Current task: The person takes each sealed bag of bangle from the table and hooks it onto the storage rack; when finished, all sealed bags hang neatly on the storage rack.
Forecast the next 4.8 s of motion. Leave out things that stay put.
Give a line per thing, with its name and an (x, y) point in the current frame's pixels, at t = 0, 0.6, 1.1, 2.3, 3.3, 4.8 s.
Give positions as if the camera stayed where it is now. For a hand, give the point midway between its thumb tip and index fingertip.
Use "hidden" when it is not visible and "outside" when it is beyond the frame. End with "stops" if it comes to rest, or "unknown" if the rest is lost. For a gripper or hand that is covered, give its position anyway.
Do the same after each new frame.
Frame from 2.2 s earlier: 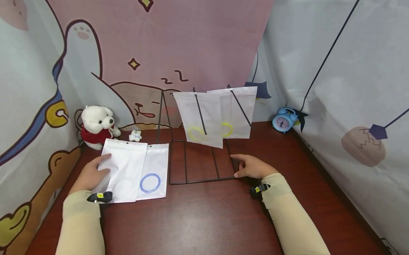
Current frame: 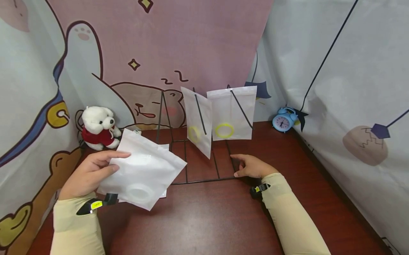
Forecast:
sealed bag with white bangle: (144, 169) (144, 165) (147, 162) (157, 147) (162, 146) (161, 131)
left hand: (128, 161) (132, 157) (134, 155) (144, 146) (158, 164) (152, 151)

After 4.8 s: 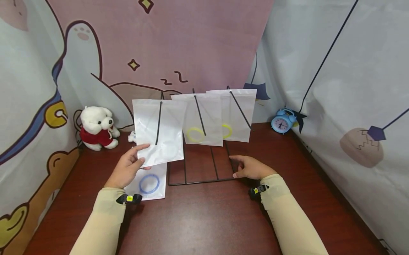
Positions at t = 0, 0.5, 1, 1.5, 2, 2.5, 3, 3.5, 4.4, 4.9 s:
sealed bag with white bangle: (160, 132) (158, 125) (159, 125) (161, 121) stops
sealed bag with blue bangle: (147, 176) (147, 176) (147, 176) (147, 176) (147, 176) (147, 176) (147, 173) (148, 172) (144, 169) (139, 162)
left hand: (151, 152) (150, 150) (152, 151) (142, 153) (135, 164) (134, 172) (136, 172) (139, 173) (135, 167) (130, 160)

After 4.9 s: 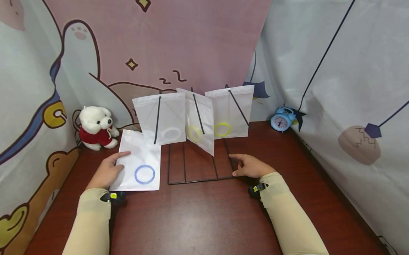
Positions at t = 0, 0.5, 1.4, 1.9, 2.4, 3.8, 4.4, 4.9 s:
sealed bag with blue bangle: (137, 161) (130, 151) (114, 139) (101, 135) (105, 138) (141, 160) (146, 160) (151, 153)
left hand: (129, 159) (121, 151) (102, 143) (88, 144) (92, 144) (130, 157) (134, 156) (140, 150)

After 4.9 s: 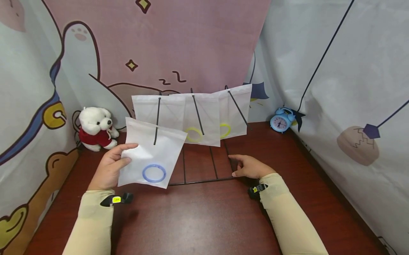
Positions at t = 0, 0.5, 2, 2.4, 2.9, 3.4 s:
sealed bag with blue bangle: (151, 154) (154, 146) (160, 143) (160, 144) (160, 136) hidden
left hand: (139, 151) (142, 150) (154, 163) (155, 162) (152, 156) unknown

